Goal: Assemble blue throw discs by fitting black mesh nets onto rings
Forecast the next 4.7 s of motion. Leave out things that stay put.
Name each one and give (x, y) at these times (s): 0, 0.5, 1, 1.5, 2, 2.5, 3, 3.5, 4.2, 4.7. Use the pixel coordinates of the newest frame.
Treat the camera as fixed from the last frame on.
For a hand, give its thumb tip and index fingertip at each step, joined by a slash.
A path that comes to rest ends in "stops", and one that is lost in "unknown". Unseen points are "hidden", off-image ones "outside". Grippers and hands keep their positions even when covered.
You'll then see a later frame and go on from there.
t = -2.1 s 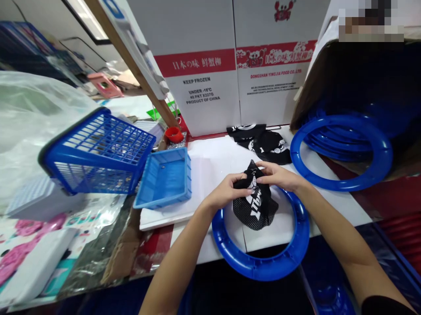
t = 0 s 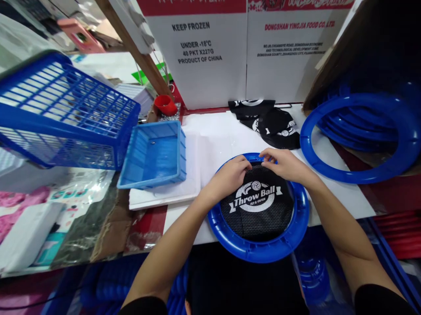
black mesh net with logo: (257, 202) (257, 198) (255, 196) (254, 194) (254, 194) (255, 193) (255, 191) (256, 191) (257, 190) (253, 195)
left hand: (244, 170)/(252, 173) (241, 172)/(253, 168) (240, 167)/(252, 163) (239, 169)/(251, 160) (239, 170)/(251, 161) (239, 169)/(253, 159) (241, 167)/(253, 158) (251, 220)/(256, 210) (259, 223)/(263, 220) (255, 233)/(261, 235)
right hand: (262, 163)/(257, 159) (260, 158)/(259, 161) (261, 157)/(259, 160) (260, 156)/(258, 159) (260, 154)/(259, 158) (260, 153)/(258, 157) (260, 154)/(257, 157) (279, 201)/(270, 200) (270, 219)/(258, 217) (268, 229)/(261, 235)

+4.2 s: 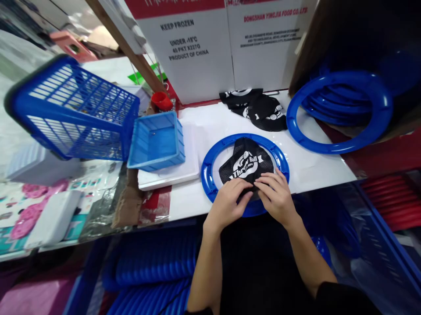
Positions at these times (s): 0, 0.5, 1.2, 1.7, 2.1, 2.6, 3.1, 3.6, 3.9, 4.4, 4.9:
blue plastic ring: (245, 175) (244, 173) (244, 173) (244, 174) (245, 174) (261, 188) (262, 198) stops
black mesh net with logo: (247, 164) (243, 169) (246, 169) (246, 169) (246, 170) (261, 187) (260, 193) (258, 191) stops
left hand: (250, 192)/(254, 190) (247, 199)/(252, 200) (249, 203)/(253, 205) (249, 203)/(253, 206) (233, 178)/(232, 176) (230, 183)/(236, 177) (238, 176)/(239, 177) (226, 169)/(230, 172) (225, 169)/(229, 172) stops
right hand: (259, 188)/(249, 187) (258, 196)/(252, 200) (263, 200)/(257, 207) (263, 202)/(259, 208) (262, 193)/(253, 196) (242, 170)/(234, 173) (241, 172)/(238, 174) (230, 163)/(231, 168) stops

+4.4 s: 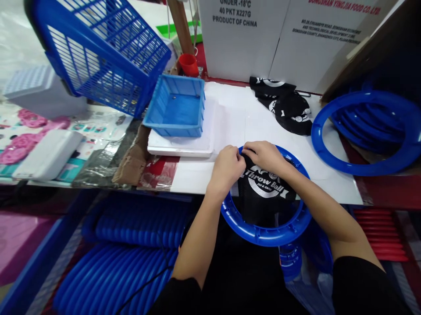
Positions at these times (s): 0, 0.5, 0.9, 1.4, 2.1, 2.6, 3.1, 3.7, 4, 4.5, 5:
blue plastic ring: (266, 195) (264, 194) (264, 194) (261, 195) (250, 200) (247, 204) stops
black mesh net with logo: (266, 188) (264, 187) (263, 188) (260, 190) (248, 195) (246, 197) (247, 194) stops
left hand: (236, 156)/(240, 161) (238, 157)/(239, 162) (238, 157)/(240, 162) (225, 176)/(226, 167) (264, 169)/(270, 162) (266, 166)/(264, 164) (266, 158)/(266, 161) (265, 156)/(263, 158) stops
right hand: (243, 151)/(243, 156) (245, 151)/(244, 155) (245, 151)/(246, 152) (288, 195)/(291, 191) (268, 174)/(271, 172) (269, 171)/(271, 169) (270, 166)/(273, 166) (273, 163)/(274, 166) stops

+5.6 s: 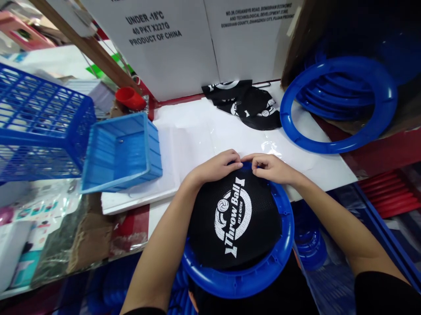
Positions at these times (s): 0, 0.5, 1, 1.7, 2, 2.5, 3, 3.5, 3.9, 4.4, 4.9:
blue plastic ring: (238, 227) (237, 228) (238, 227) (239, 229) (249, 227) (252, 230) (254, 240) (252, 240) (252, 238) stops
black mesh net with logo: (234, 218) (235, 217) (235, 217) (237, 220) (247, 218) (250, 222) (253, 231) (252, 228) stops
left hand: (243, 164)/(239, 170) (244, 163)/(240, 170) (243, 165)/(240, 170) (223, 208)/(218, 187) (237, 213)/(227, 189) (233, 197)/(230, 184) (231, 191)/(232, 192) (229, 184)/(230, 186) (227, 181)/(226, 188) (225, 180)/(229, 186) (226, 180)/(225, 187)
right hand: (254, 172)/(256, 175) (254, 172)/(256, 174) (254, 172)/(255, 175) (254, 175)/(257, 179) (244, 184)/(242, 184) (241, 191)/(242, 183) (247, 190)/(246, 189) (244, 181)/(247, 179) (242, 176)/(246, 179) stops

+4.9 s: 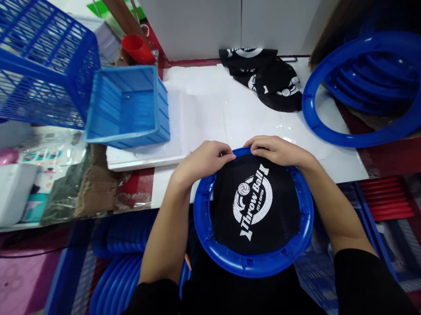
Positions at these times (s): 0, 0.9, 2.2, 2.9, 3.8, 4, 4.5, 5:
right hand: (251, 152)/(254, 159) (255, 153)/(256, 159) (244, 155)/(246, 157) (243, 150)/(244, 154) (241, 152)/(243, 155) (241, 153)/(242, 156) (236, 156)/(238, 157) (237, 156)/(241, 157)

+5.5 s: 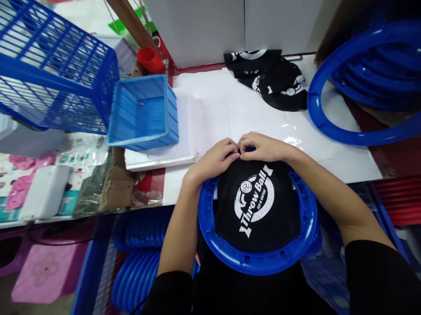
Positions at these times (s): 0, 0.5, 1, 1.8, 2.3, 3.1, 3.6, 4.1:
blue plastic ring: (258, 211) (258, 211) (259, 212) (261, 208) (260, 211) (257, 220) stops
black mesh net with logo: (255, 200) (256, 200) (257, 200) (261, 200) (262, 203) (259, 210) stops
left hand: (238, 155)/(236, 161) (233, 166)/(238, 162) (226, 173)/(230, 165) (240, 190)/(231, 178) (235, 182)/(232, 179) (222, 176)/(229, 175) (220, 176)/(227, 171) (220, 176)/(229, 169)
right hand: (241, 157)/(244, 158) (242, 156)/(242, 158) (246, 161)/(244, 162) (279, 169)/(269, 164) (267, 169)/(259, 170) (258, 163)/(261, 163) stops

